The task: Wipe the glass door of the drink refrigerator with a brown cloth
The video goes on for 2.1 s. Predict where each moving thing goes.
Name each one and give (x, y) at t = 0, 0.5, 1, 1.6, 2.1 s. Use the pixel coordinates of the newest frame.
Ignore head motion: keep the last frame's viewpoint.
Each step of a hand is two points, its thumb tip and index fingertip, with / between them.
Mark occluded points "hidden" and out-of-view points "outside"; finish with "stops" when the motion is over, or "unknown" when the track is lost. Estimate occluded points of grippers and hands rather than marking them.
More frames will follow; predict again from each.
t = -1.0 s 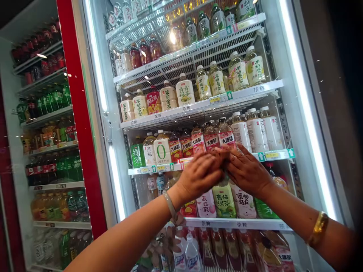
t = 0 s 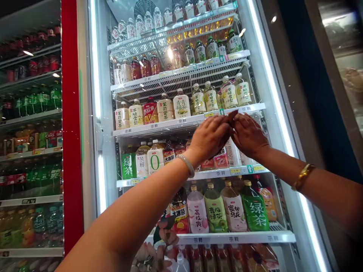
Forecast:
brown cloth: (232, 119) (225, 114) (234, 107) (238, 112) (239, 116)
left hand: (227, 135)/(228, 127) (218, 116)/(219, 106) (223, 123)/(223, 104) (219, 115)/(220, 97) (220, 116)/(221, 97)
right hand: (232, 131)/(226, 118) (238, 131)/(232, 116) (223, 127)/(223, 105) (225, 131)/(221, 122) (227, 134)/(222, 127)

